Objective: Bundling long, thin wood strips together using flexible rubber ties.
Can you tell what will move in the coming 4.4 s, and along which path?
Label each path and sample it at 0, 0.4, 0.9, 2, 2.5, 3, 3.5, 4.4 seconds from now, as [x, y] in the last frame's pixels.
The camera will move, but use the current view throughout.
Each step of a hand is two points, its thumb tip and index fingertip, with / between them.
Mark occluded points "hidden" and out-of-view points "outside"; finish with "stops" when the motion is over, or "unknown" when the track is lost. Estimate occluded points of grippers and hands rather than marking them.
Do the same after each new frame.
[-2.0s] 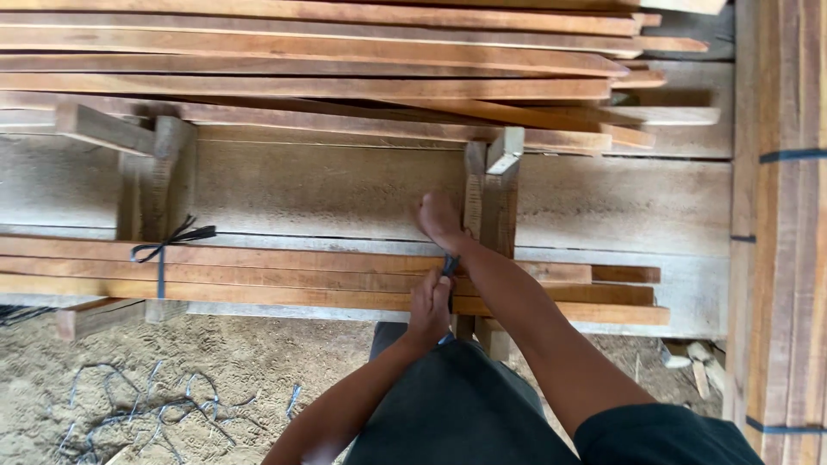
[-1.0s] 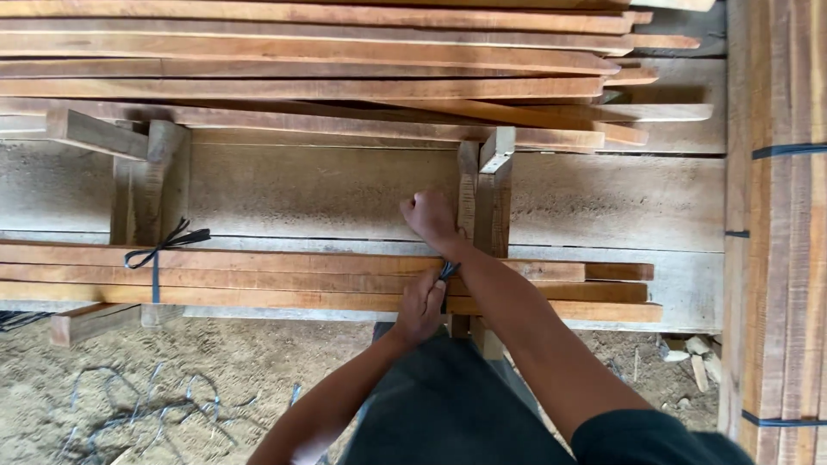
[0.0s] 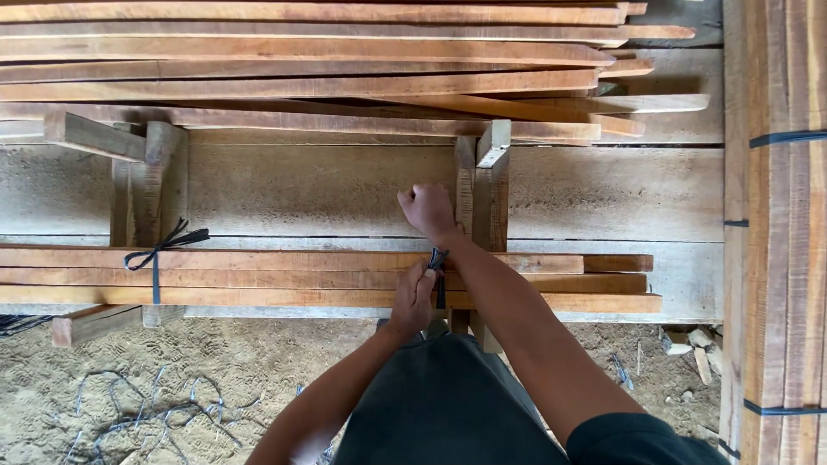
left hand: [431, 265]/[434, 290] [425, 249]/[428, 277] [428, 266]/[434, 289] [431, 265]/[431, 287] [433, 261]/[436, 281] [434, 215]/[430, 227] [416, 207]/[419, 221] [434, 244]/[429, 257]
right hand: [405, 194]/[418, 210] [410, 187]/[421, 201] [412, 185]/[426, 203] [403, 187]/[420, 205] [417, 181]/[428, 196] [484, 246]/[483, 255] [456, 283]/[438, 257] [449, 282]/[434, 253]

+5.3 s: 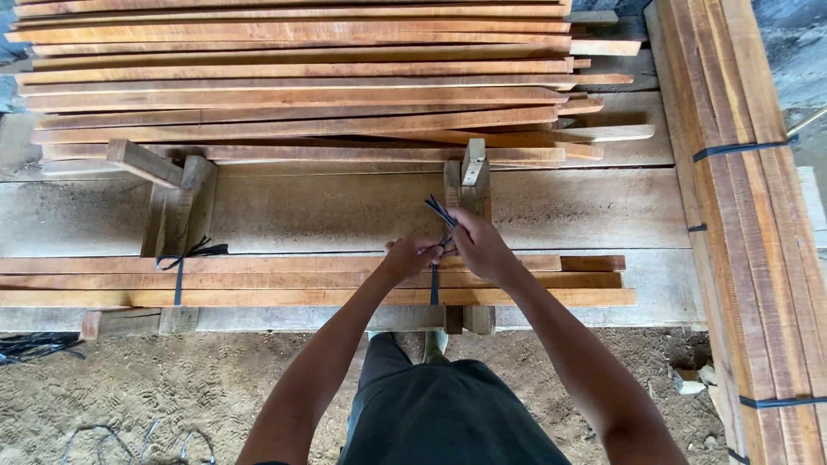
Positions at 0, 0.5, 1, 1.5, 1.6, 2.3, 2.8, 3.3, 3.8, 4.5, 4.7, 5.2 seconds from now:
black rubber tie: [441, 248] [433, 263] [433, 249] [434, 260] stops
left hand: [438, 251]/[441, 252] [440, 254]/[437, 249] [433, 251]/[432, 249] [439, 251]/[430, 249] [438, 252]/[428, 249] [431, 260]/[415, 245] [433, 256]/[416, 249] [424, 254]/[417, 250] [427, 256]/[421, 252] [425, 254]/[419, 257] [428, 267]/[422, 268] [424, 255]/[425, 258]
right hand: [460, 230]/[445, 210] [417, 203]/[404, 175] [431, 240]/[436, 224] [439, 256]/[434, 242] [439, 255]/[435, 245] [439, 255]/[433, 245] [436, 260]/[431, 259] [431, 257]/[427, 256] [433, 250]/[435, 254] [427, 236]/[430, 248] [421, 227]/[430, 239] [419, 219]/[426, 222]

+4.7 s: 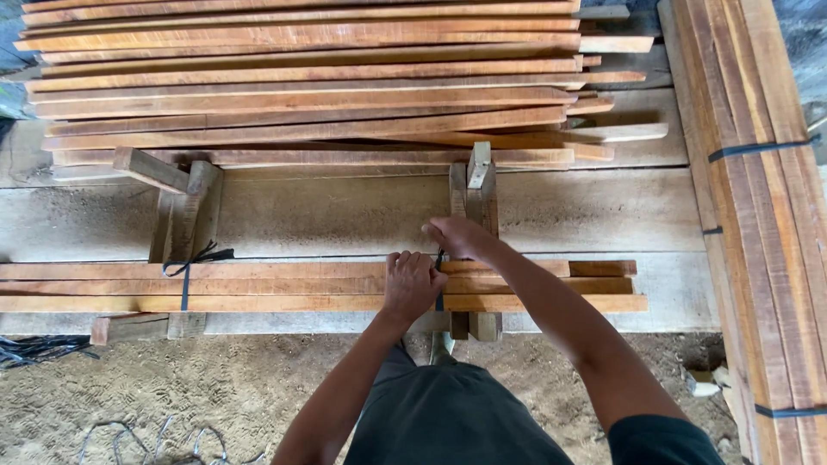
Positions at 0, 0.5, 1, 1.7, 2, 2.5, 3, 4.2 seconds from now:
bundle of long wood strips: [301, 285] [301, 285] [301, 285] [301, 285] [301, 285] [301, 285] [291, 299] [298, 259]
black rubber tie: [439, 262] [435, 263] [441, 263] [436, 262] [438, 259] [435, 276] [431, 297] [452, 258]
left hand: [434, 270]/[427, 270] [429, 258]/[430, 261] [433, 257]/[434, 262] [427, 263]/[425, 274] [399, 248]/[399, 250] [313, 277]/[306, 266] [250, 314]/[234, 267] [251, 241]/[255, 232]
right hand: [426, 230]/[435, 242] [424, 221]/[431, 224] [428, 214]/[437, 233] [425, 220]/[442, 231] [443, 217]/[457, 225] [387, 251]/[413, 255] [372, 315]/[390, 271] [385, 254]/[402, 236]

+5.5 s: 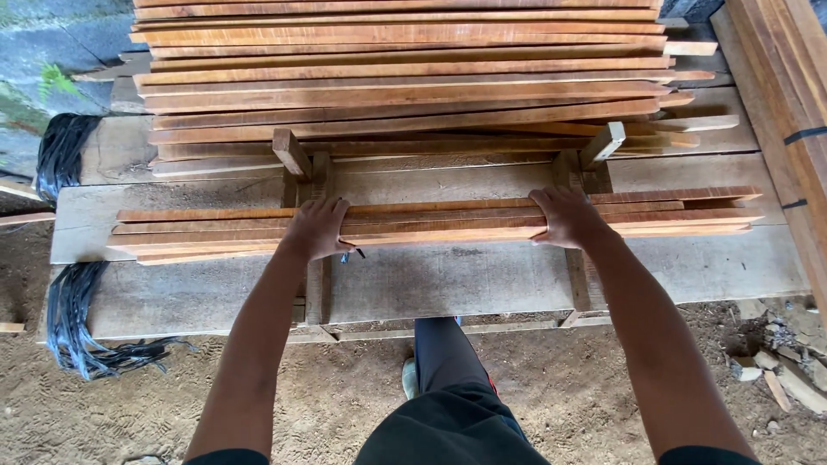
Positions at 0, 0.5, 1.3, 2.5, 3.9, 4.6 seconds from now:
black rubber tie: hidden hidden hidden [550, 211] [562, 207] [575, 211]
left hand: [347, 247]/[344, 206] [346, 246]/[338, 208] [437, 241]/[426, 201] [527, 238]/[519, 199] [453, 239]/[441, 203] [401, 245]/[383, 208]
right hand: [533, 241]/[529, 193] [529, 236]/[528, 196] [526, 232]/[526, 195] [637, 227]/[642, 193] [563, 237]/[577, 193] [473, 241]/[493, 206]

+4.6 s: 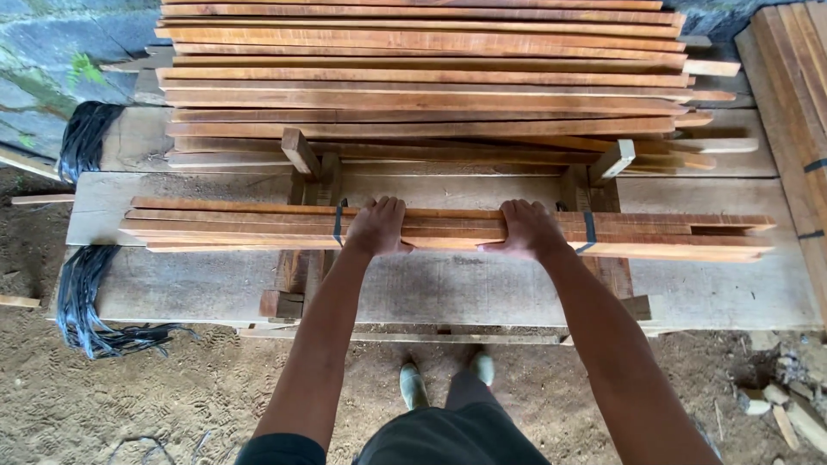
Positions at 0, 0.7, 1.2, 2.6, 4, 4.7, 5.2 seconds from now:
bundle of long wood strips: [447, 229] [443, 232] [435, 238] [421, 245] stops
black rubber tie: [589, 230] [585, 231] [581, 239] [503, 247] [505, 245] [501, 246] [520, 245]
left hand: [411, 249]/[397, 211] [405, 251]/[395, 213] [379, 257]/[380, 221] [251, 251]/[230, 211] [156, 218]/[184, 216] [169, 202]/[180, 204] [246, 235]/[229, 212]
right hand: [484, 251]/[506, 217] [479, 254]/[500, 219] [453, 259]/[471, 225] [324, 255]/[343, 224] [213, 255]/[247, 218] [222, 251]/[246, 214] [260, 253]/[265, 213]

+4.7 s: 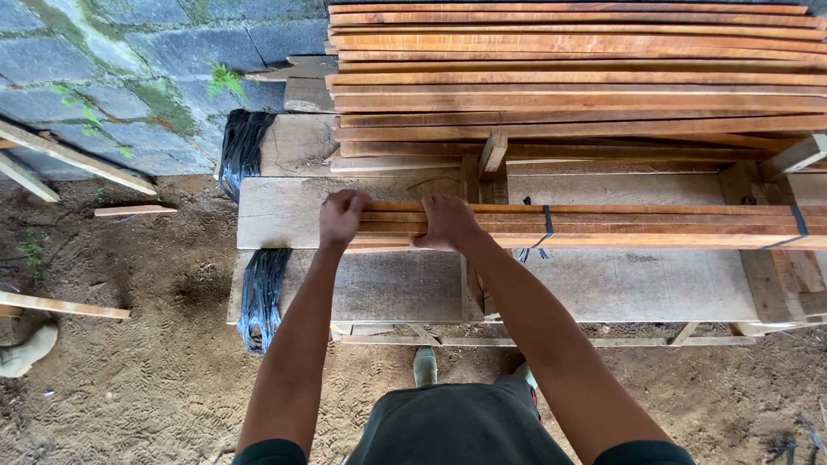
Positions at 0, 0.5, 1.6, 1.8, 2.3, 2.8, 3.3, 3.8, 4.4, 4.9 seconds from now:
bundle of long wood strips: [659, 226] [654, 227] [622, 223] [619, 224] [622, 224] [624, 225] [620, 236] [625, 219] [612, 222] [610, 220]
black rubber tie: [799, 222] [805, 222] [794, 216] [791, 219] [793, 221] [788, 222] [784, 231] [776, 223] [761, 231] [756, 224]
left hand: [359, 196]/[366, 198] [437, 228]/[415, 206] [541, 244]/[535, 203] [539, 244]/[533, 203] [581, 247]/[575, 205] [590, 240]/[569, 205] [600, 257]/[566, 221] [588, 229]/[572, 194] [588, 254]/[609, 208] [534, 244]/[564, 202]
right hand: [413, 245]/[428, 208] [454, 246]/[454, 205] [612, 242]/[627, 209] [612, 244]/[627, 209] [625, 247]/[630, 207] [671, 239]/[702, 207] [678, 254]/[683, 227] [681, 223]/[700, 188] [642, 261]/[628, 212] [689, 248]/[709, 199]

